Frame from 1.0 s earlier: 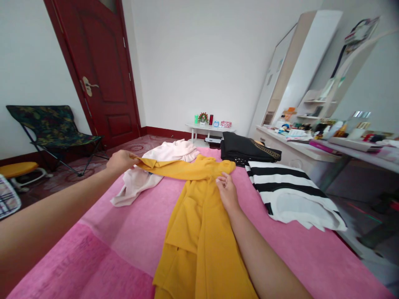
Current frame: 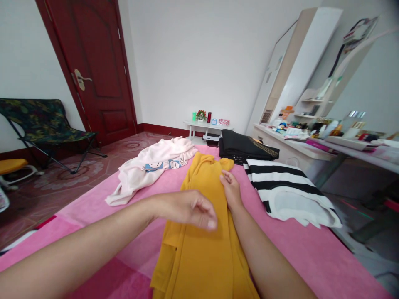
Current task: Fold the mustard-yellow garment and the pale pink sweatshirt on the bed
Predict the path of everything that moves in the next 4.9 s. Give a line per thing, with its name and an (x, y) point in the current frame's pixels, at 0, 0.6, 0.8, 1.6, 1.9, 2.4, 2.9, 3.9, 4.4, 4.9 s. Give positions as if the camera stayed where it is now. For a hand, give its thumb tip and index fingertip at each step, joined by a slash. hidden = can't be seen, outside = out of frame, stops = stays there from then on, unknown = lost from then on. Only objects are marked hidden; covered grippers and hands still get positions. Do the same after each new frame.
mustard-yellow garment: (203, 237) (207, 232) (209, 234) (204, 231) (204, 226) (198, 226) (200, 225) (207, 222) (209, 217) (209, 217)
left hand: (218, 230)/(217, 229) (207, 191)/(205, 179) (207, 191)/(205, 179) (201, 181)/(204, 179) (200, 181)/(202, 176) (199, 187)/(201, 179) (199, 195)/(192, 180) (218, 177)/(215, 177) (216, 175)/(212, 170) (210, 177)/(213, 177)
right hand: (222, 176)/(221, 171) (218, 189)/(213, 180) (222, 226)/(207, 207) (210, 209)/(212, 199) (215, 211)/(213, 194) (196, 240)/(193, 217) (212, 219)/(217, 199) (234, 176)/(234, 170) (225, 166)/(222, 163) (232, 164)/(230, 160)

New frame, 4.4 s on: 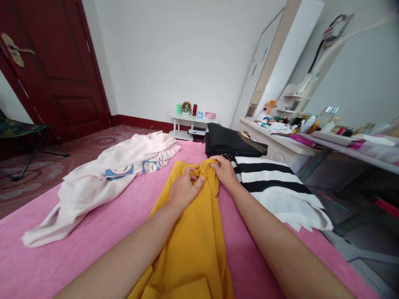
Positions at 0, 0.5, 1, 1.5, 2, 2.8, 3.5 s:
mustard-yellow garment: (193, 233) (192, 236) (193, 242) (183, 285) outside (189, 198) (228, 140)
left hand: (202, 179)/(196, 172) (194, 182)/(198, 182) (190, 176)/(191, 181) (157, 225)/(176, 212) outside (170, 172)/(167, 171) (183, 134)/(178, 120)
right hand: (212, 166)/(208, 162) (220, 165)/(217, 160) (203, 178)/(203, 166) (234, 250)/(212, 225) outside unknown

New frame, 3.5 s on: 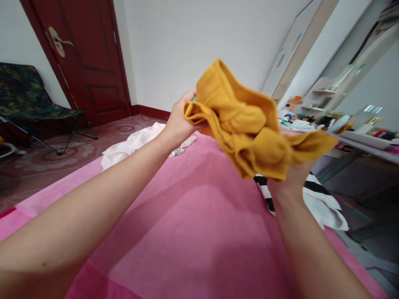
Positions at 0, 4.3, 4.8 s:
mustard-yellow garment: (249, 129) (210, 193) (209, 192)
left hand: (208, 121)/(203, 108) (230, 207)/(230, 194) (230, 205)/(231, 194)

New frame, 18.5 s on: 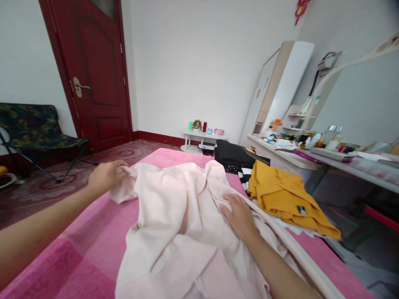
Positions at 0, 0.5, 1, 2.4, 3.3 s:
left hand: (126, 174)/(126, 169) (183, 178)/(187, 167) (184, 189)/(184, 183) stops

